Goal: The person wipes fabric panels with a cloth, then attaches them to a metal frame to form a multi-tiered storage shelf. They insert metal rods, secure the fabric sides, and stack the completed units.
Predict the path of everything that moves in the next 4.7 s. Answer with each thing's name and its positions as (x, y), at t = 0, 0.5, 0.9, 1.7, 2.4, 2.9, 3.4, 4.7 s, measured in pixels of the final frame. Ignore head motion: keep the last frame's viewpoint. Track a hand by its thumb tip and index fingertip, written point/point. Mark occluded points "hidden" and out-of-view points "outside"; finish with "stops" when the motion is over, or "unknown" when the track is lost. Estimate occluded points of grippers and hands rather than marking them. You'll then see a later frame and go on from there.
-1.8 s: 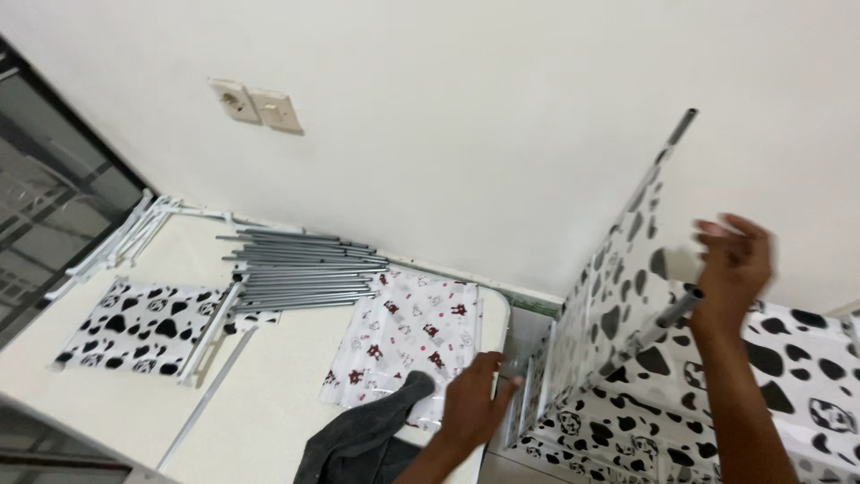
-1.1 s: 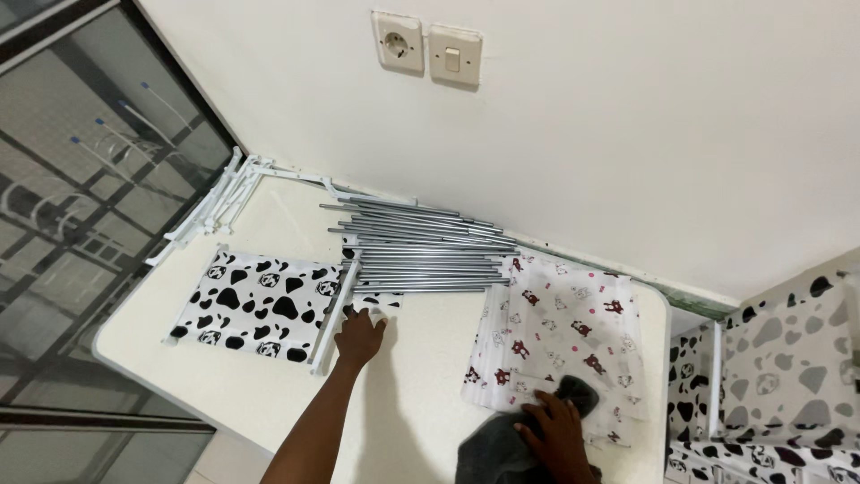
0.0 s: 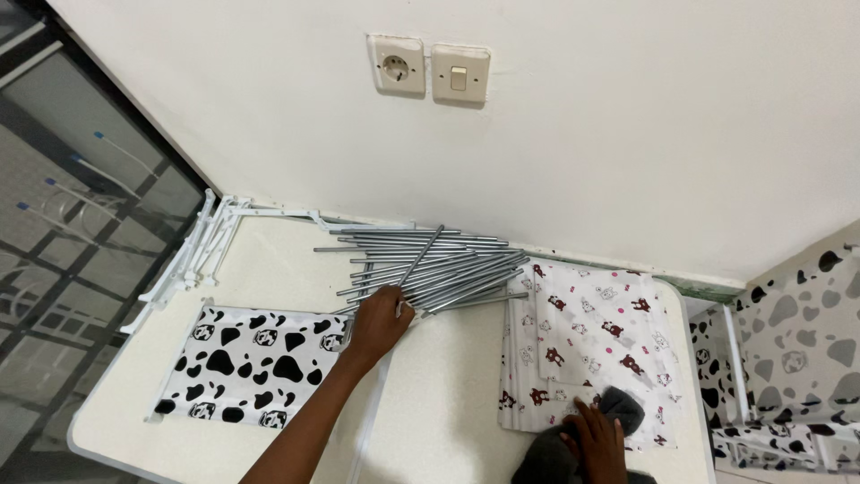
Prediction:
dark grey cloth: (578, 444) (575, 443) (582, 462) (577, 466) outside (762, 429) (640, 433) (595, 413)
cow-print fabric panel: (396, 289) (449, 288) (516, 381) (519, 390) (642, 362) (587, 384) (574, 363) (536, 376)
left hand: (405, 305)/(398, 303) (405, 273)/(399, 272) (485, 455)/(491, 440) (467, 375)/(458, 358) (563, 395)/(564, 377) (523, 397)/(504, 383) (538, 449)/(514, 407) (539, 461)/(505, 414)
right hand: (560, 433)/(567, 410) (559, 427)/(568, 405) (571, 429)/(621, 408) (561, 456)/(617, 427) (704, 474)/(693, 459) (724, 423)/(768, 386) (581, 442)/(570, 404) (543, 362)/(546, 332)

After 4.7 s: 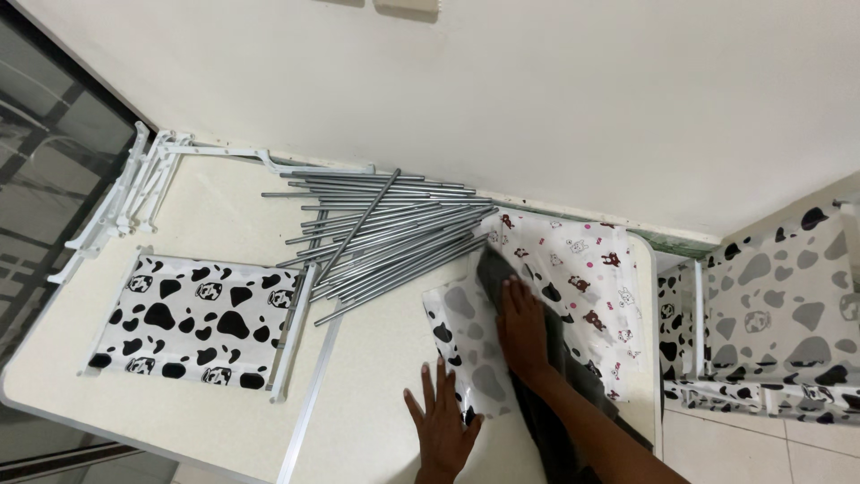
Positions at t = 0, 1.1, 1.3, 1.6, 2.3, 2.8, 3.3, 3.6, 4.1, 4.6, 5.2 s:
dark grey cloth: (544, 370) (549, 388) (560, 387) (552, 410) (539, 425) (536, 419) (542, 436) (545, 449) (660, 389) (503, 394) (483, 365)
cow-print fabric panel: (481, 336) (478, 341) (483, 338) (491, 334) (493, 332) (494, 332) (479, 336) (486, 331) (495, 318) (474, 358) (461, 348)
left hand: (485, 416)/(454, 370) (488, 433)/(466, 370) (487, 432)/(465, 369) (483, 430)/(464, 367) (477, 433)/(464, 368) (475, 435)/(466, 370) (446, 405)/(405, 370) (444, 381)/(423, 367) (482, 407)/(489, 391) (464, 437)/(443, 393) (476, 436)/(427, 385)
right hand: (496, 317)/(501, 287) (522, 320)/(505, 291) (544, 315)/(534, 285) (525, 402)/(504, 377) (546, 404)/(539, 378) (560, 400)/(555, 372) (589, 438)/(592, 405) (582, 449)/(570, 419) (703, 405)/(705, 378) (504, 444)/(488, 400) (484, 387)/(471, 364)

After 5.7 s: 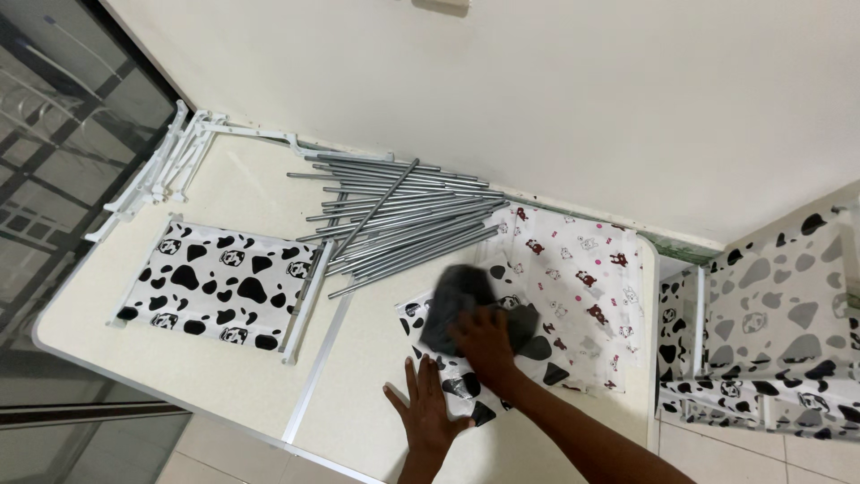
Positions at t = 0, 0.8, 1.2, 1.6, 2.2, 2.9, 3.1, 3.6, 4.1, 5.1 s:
dark grey cloth: (470, 309) (472, 308) (527, 317) (552, 335) (517, 407) (450, 308) (466, 334) (606, 367) (619, 373) hidden
cow-print fabric panel: (477, 352) (468, 357) (468, 352) (475, 351) (478, 343) (480, 353) (477, 338) (471, 347) (461, 305) outside
left hand: (485, 417)/(427, 363) (473, 434)/(433, 376) (471, 434)/(432, 373) (469, 435)/(428, 371) (471, 429)/(427, 366) (472, 436)/(423, 371) (469, 436)/(425, 377) (469, 334)/(450, 304) (429, 273)/(418, 254) outside
right hand: (466, 344)/(450, 323) (490, 337)/(464, 317) (514, 360)/(498, 333) (538, 383)/(515, 352) (516, 431)/(497, 418) (448, 339)/(426, 319) (465, 373)/(450, 357) (593, 367)/(614, 350) (570, 404)/(587, 355) outside

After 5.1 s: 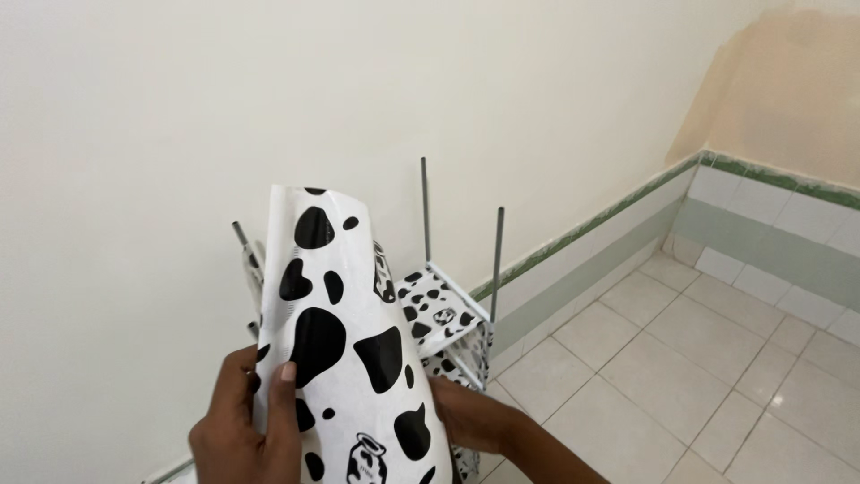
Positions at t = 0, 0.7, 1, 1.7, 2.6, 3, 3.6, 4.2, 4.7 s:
cow-print fabric panel: (349, 356) (405, 201) (428, 145) (391, 142) (413, 122) (420, 134) (440, 128) (411, 140) (456, 118)
left hand: (289, 361)/(278, 352) (377, 252)/(376, 259) (465, 208)/(436, 209) (466, 185)/(457, 185) (496, 167)/(482, 171) (490, 173)/(477, 178) (505, 204)/(490, 205) (488, 193)/(473, 198) (493, 193)/(479, 195)
right hand: (412, 377)/(390, 392) (497, 198)/(487, 172) (458, 118)/(458, 121) (415, 135)/(415, 132) (406, 138)/(401, 142) (407, 152)/(400, 155) (416, 162)/(404, 164) (412, 161)/(404, 167) (478, 133)/(480, 137)

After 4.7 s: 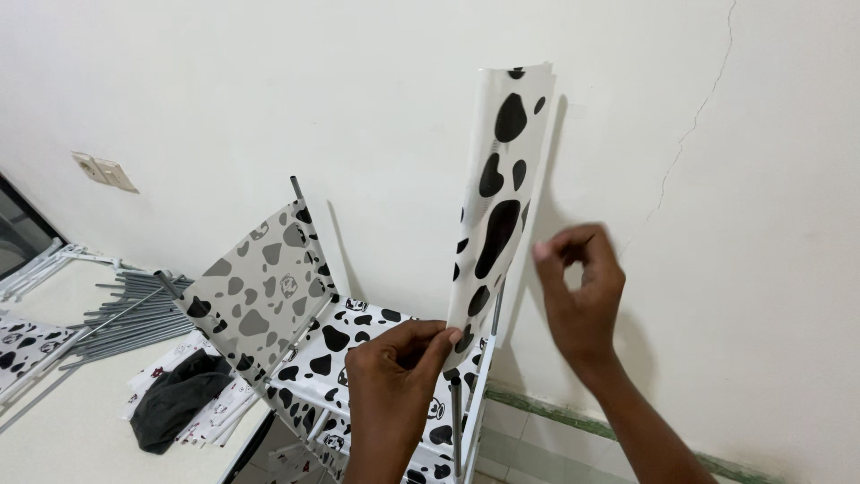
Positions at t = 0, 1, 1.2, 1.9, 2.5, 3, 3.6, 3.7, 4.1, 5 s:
cow-print fabric panel: (501, 208) (502, 189) (508, 195) (491, 185) (505, 190) (515, 193) (492, 181) (479, 186) (509, 202) (499, 299)
left hand: (451, 331)/(449, 318) (475, 382)/(462, 348) (477, 384)/(455, 344) (466, 377)/(462, 360) (476, 399)/(461, 367) (474, 397)/(460, 370) (473, 398)/(451, 364) (472, 397)/(450, 363) (478, 399)/(458, 369) (469, 454)/(452, 437)
right hand: (530, 246)/(544, 253) (446, 317)/(469, 347) (443, 322)/(474, 351) (447, 357)/(488, 361) (451, 350)/(480, 368) (455, 356)/(486, 359) (437, 352)/(479, 358) (432, 359)/(478, 359) (451, 400)/(485, 387) (498, 303)/(494, 295)

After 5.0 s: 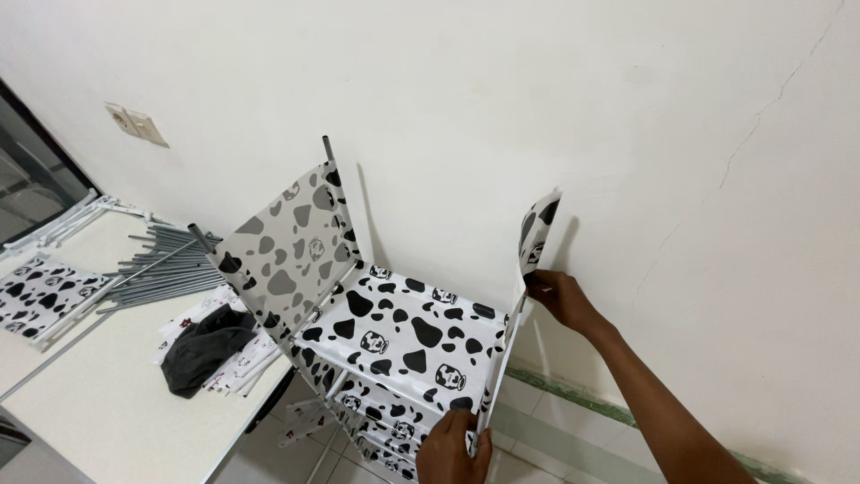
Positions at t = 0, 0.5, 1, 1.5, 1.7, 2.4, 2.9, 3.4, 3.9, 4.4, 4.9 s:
cow-print fabric panel: (527, 282) (534, 332) (547, 349) stops
cow-print shelf tier with white end bars: (43, 296) (43, 296) (43, 296) (43, 296) (43, 296) (43, 296) (39, 282) (44, 245) (252, 219) (410, 202) (439, 228)
left hand: (491, 432)/(474, 414) (503, 438)/(491, 431) (219, 439)/(220, 427) (12, 451)/(13, 442) (5, 431)/(22, 432) (53, 322)/(66, 335) (46, 311)/(51, 316) (104, 313)/(105, 297) (205, 307)/(195, 265) (282, 197)/(310, 198) (315, 199)/(332, 223)
right hand: (526, 287)/(523, 278) (543, 286)/(533, 278) (371, 318)/(378, 291) (136, 357)/(177, 338) (156, 342)/(184, 332) (209, 333)/(221, 345) (199, 326)/(210, 335) (127, 296)/(143, 300) (315, 313)/(358, 296) (557, 287)/(590, 286) (559, 282)/(622, 262)

